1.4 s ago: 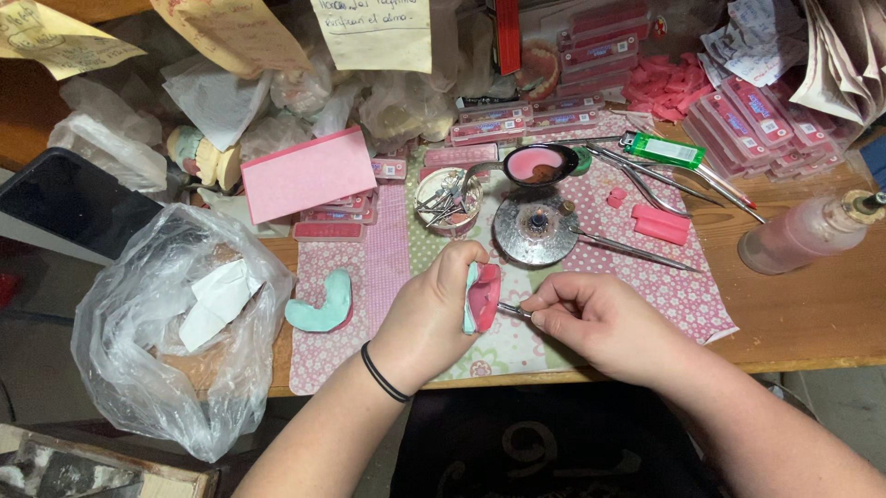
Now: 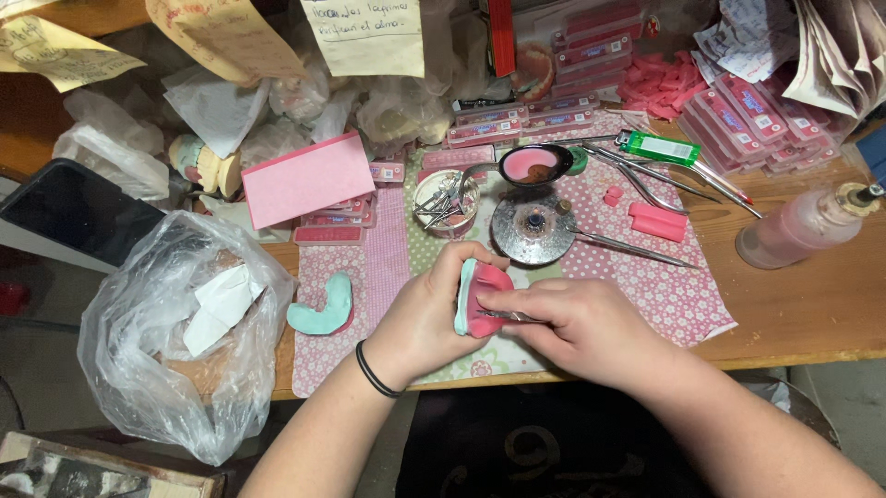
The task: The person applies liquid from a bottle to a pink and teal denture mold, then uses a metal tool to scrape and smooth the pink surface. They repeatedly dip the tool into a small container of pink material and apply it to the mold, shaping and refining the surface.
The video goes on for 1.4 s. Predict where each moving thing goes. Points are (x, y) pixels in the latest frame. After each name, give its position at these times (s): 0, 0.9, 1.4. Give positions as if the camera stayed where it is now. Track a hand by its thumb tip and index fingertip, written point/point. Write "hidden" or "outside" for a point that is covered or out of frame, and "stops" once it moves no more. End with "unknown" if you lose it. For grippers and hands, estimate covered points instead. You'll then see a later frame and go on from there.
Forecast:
pink and teal denture mold: (482, 297) (471, 293) (458, 302)
metal wax carving tool: (515, 317) (661, 201) (651, 205)
left hand: (490, 327)/(490, 257) (498, 334)/(476, 254) (482, 351)/(470, 266)
right hand: (508, 326)/(481, 300) (645, 221)/(672, 224) (640, 228)/(648, 224)

